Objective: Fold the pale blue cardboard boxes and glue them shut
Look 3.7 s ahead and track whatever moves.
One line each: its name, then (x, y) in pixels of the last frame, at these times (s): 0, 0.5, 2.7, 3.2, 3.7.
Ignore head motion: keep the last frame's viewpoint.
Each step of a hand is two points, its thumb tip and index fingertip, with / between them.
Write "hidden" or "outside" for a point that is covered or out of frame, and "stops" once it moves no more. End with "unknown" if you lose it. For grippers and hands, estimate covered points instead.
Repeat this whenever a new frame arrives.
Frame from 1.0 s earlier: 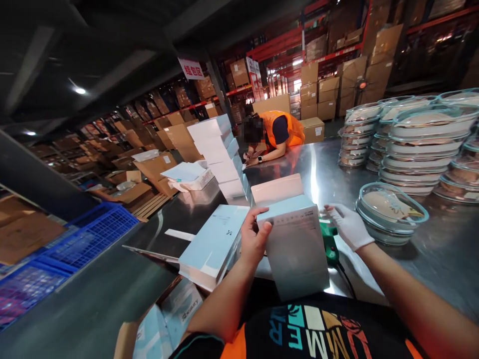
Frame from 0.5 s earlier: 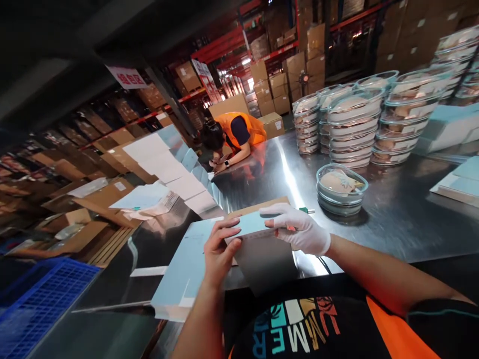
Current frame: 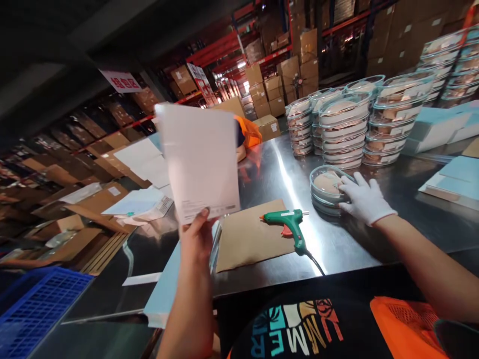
pale blue cardboard box: (201, 163) (331, 176) (249, 235) (245, 237) (248, 239)
green hot glue gun: (289, 221) (289, 221) (267, 229) (282, 204) (286, 229)
left hand: (206, 206)/(195, 191) (306, 202)/(312, 208) (243, 239)/(234, 229) (234, 240)/(228, 232) (231, 246)/(229, 234)
right hand: (331, 196)/(335, 191) (350, 175)/(350, 181) (262, 240)/(272, 241) (281, 206)/(280, 218) (254, 213)/(250, 208)

